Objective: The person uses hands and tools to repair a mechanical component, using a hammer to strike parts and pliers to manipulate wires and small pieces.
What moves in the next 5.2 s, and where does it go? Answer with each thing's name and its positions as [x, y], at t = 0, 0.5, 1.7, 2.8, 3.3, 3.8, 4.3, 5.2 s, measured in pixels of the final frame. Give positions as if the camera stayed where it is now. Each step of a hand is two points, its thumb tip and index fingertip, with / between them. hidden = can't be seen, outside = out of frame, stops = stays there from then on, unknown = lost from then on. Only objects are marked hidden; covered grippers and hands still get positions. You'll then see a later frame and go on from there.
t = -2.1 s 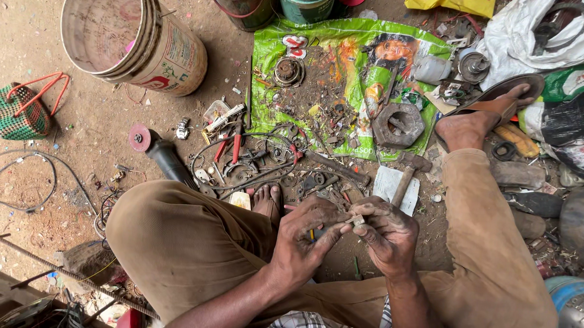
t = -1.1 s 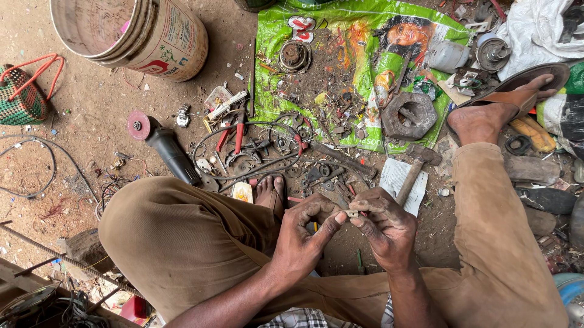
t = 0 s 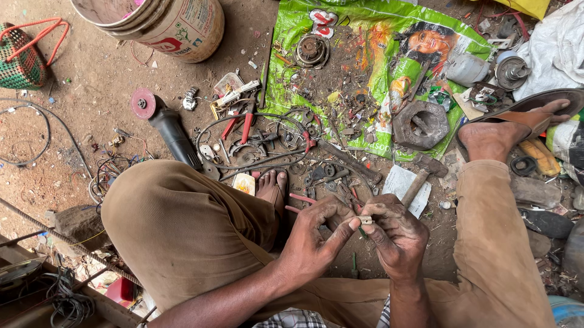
small metal component: [365, 220] [363, 216] [356, 215] [414, 186] [422, 169] [411, 171] [412, 169] [395, 131]
pliers with faded pink handles: [310, 204] [310, 204] [310, 204] [310, 202] [354, 189] [378, 190] [381, 190] [380, 156]
left hand: [356, 223]/[349, 222] [354, 220]/[354, 227] [346, 213]/[341, 235] [310, 214]/[320, 199] [348, 209]/[337, 205] [375, 216]/[366, 205] [376, 213]/[367, 207] [379, 171]/[372, 169]
right hand: [367, 227]/[375, 208] [363, 227]/[368, 206] [359, 220]/[361, 209] [415, 191]/[419, 180] [422, 181]/[427, 170] [412, 178]/[416, 167] [409, 175]/[412, 164] [422, 167]/[434, 159]

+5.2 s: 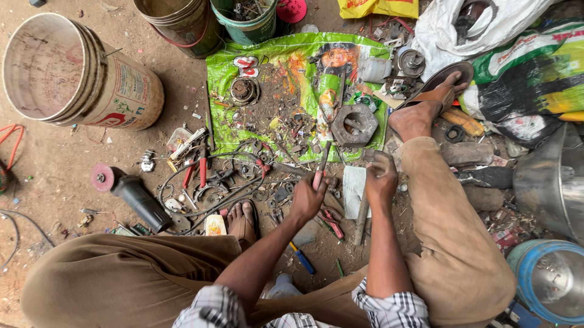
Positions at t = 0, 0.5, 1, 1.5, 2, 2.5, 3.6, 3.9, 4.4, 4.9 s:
pliers with faded pink handles: [322, 167] [333, 143] [332, 143] [333, 144] [333, 143] [331, 141] [330, 134] [332, 137] [333, 132] [331, 137]
ball-peen hammer: [367, 196] [375, 170] [352, 125] [354, 127] [342, 129] [347, 131] [361, 109] [346, 123] [346, 118] [355, 121]
left hand: [327, 181]/[322, 181] [335, 156]/[330, 161] [332, 158]/[327, 159] [332, 157]/[327, 158] [332, 155]/[327, 158] [330, 151]/[326, 155] [330, 144]/[326, 150] [331, 153]/[325, 152] stops
right hand: [364, 167]/[372, 157] [367, 196]/[381, 196] [363, 158]/[366, 161] [361, 154]/[367, 157] [361, 153]/[366, 157] [358, 154]/[365, 157] [368, 144]/[372, 148] [358, 144]/[363, 151] [357, 142]/[363, 144] [363, 147]/[367, 152]

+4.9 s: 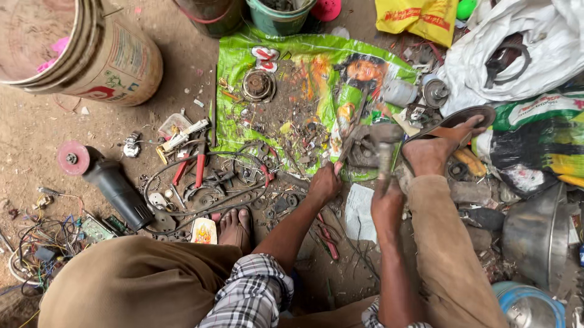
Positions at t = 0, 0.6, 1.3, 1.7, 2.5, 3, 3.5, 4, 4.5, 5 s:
pliers with faded pink handles: [343, 156] [343, 151] [345, 153] [343, 151] [338, 163] [335, 165] [339, 168] [341, 166] stops
ball-peen hammer: [386, 153] [424, 152] [374, 156] [371, 156] [403, 163] [392, 192] [372, 211] stops
left hand: [339, 168]/[332, 167] [339, 170]/[331, 168] [340, 169]/[333, 169] [340, 166]/[333, 166] [336, 176]/[330, 177] [336, 180]/[329, 167] [338, 183]/[332, 172] [339, 186]/[335, 171] [339, 188]/[337, 166] [343, 183]/[338, 172]
right hand: [380, 177]/[382, 181] [397, 176]/[396, 178] [376, 176]/[377, 178] [378, 172]/[381, 177] [396, 184]/[397, 189] [383, 200]/[388, 204] [365, 151]/[367, 140] [361, 152]/[364, 146] [361, 153]/[364, 145] [373, 158]/[378, 148]

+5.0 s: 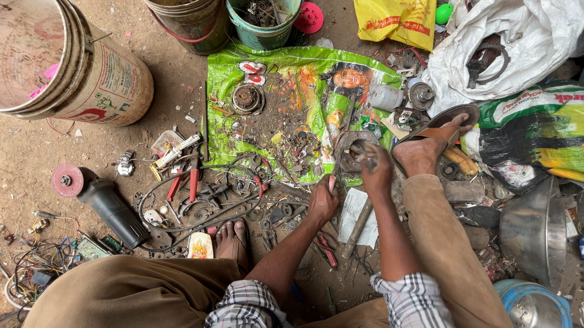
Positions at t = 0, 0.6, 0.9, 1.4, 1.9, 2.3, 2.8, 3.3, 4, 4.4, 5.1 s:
pliers with faded pink handles: [335, 171] [333, 166] [333, 166] [333, 166] [334, 167] [335, 163] [334, 161] [332, 158] [332, 164] [324, 188] [337, 208]
ball-peen hammer: [363, 214] [387, 192] [370, 169] [386, 166] [359, 171] [371, 171] [363, 170] [354, 167] [385, 173] [390, 194] [375, 196]
left hand: [334, 187]/[329, 176] [333, 178]/[325, 181] [332, 179]/[325, 182] [331, 181]/[324, 180] [330, 179]/[324, 180] [331, 176]/[325, 180] [330, 173]/[324, 177] [328, 171]/[322, 173] [326, 178]/[320, 183] [331, 182]/[332, 188] [344, 210]/[352, 212]
right hand: [361, 161]/[366, 151] [371, 206]/[373, 210] [362, 201]/[369, 198] [370, 194]/[380, 191] [354, 200]/[364, 196] [357, 199]/[375, 182] [360, 194]/[381, 178] [353, 197]/[368, 177] [375, 206]/[394, 185] [378, 213]/[391, 209] [370, 198]/[374, 188]

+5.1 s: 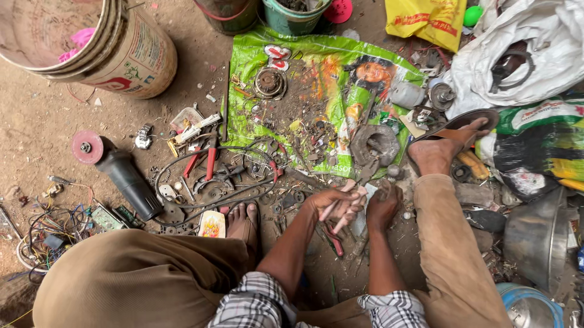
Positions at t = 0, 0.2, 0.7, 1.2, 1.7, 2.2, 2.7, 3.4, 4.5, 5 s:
small metal component: hidden hidden hidden hidden hidden hidden [464, 204] [486, 185] [481, 177] [446, 162]
pliers with faded pink handles: [349, 194] [350, 196] [311, 178] [292, 174] [307, 188] [340, 185] [404, 225] [440, 193] [442, 194] [412, 180]
ball-peen hammer: [386, 185] [374, 219] stops
left hand: [356, 196]/[363, 199] [353, 200]/[359, 206] [315, 179]/[322, 178] [296, 172]/[301, 168] [310, 174]/[319, 174] [348, 182]/[352, 183] [402, 239]/[405, 243] [441, 221]/[435, 212] [439, 217]/[434, 196] [409, 197]/[394, 191]
right hand: [379, 188]/[383, 178] [340, 157]/[339, 149] [323, 151]/[328, 145] [319, 145]/[318, 138] [110, 28]/outside [394, 156]/[399, 141] [456, 212]/[473, 190] [501, 193]/[507, 183] [477, 181]/[494, 176] [449, 172]/[459, 161]

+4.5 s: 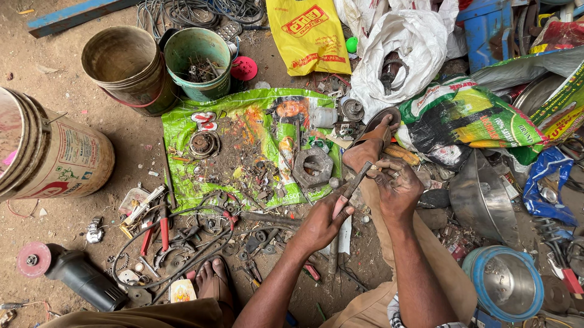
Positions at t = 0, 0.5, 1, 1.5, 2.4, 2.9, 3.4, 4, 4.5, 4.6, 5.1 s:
small metal component: [373, 167] [350, 165] hidden hidden hidden hidden hidden hidden hidden hidden hidden
pliers with faded pink handles: [351, 190] [333, 188] [289, 188] [287, 191] [286, 189] [286, 182] [286, 183] [286, 182] [287, 182] [288, 183] [287, 187]
ball-peen hammer: [334, 241] [334, 241] [335, 209] [326, 177] [300, 179] [308, 175] [303, 179] [307, 177] [305, 173] [315, 157] [318, 178]
left hand: [354, 210]/[348, 195] [335, 203]/[325, 203] [292, 194]/[285, 207] [292, 194]/[285, 209] [289, 192]/[284, 204] [285, 189]/[281, 200] [286, 192]/[279, 201] stops
right hand: [372, 171]/[382, 162] [354, 171]/[358, 161] [328, 222]/[339, 222] [328, 202]/[333, 206] [311, 200]/[318, 200] [315, 198]/[324, 195] [312, 201]/[321, 198] [319, 199]/[329, 195] [319, 196]/[327, 195] [328, 189]/[335, 185] [326, 202]/[332, 203]

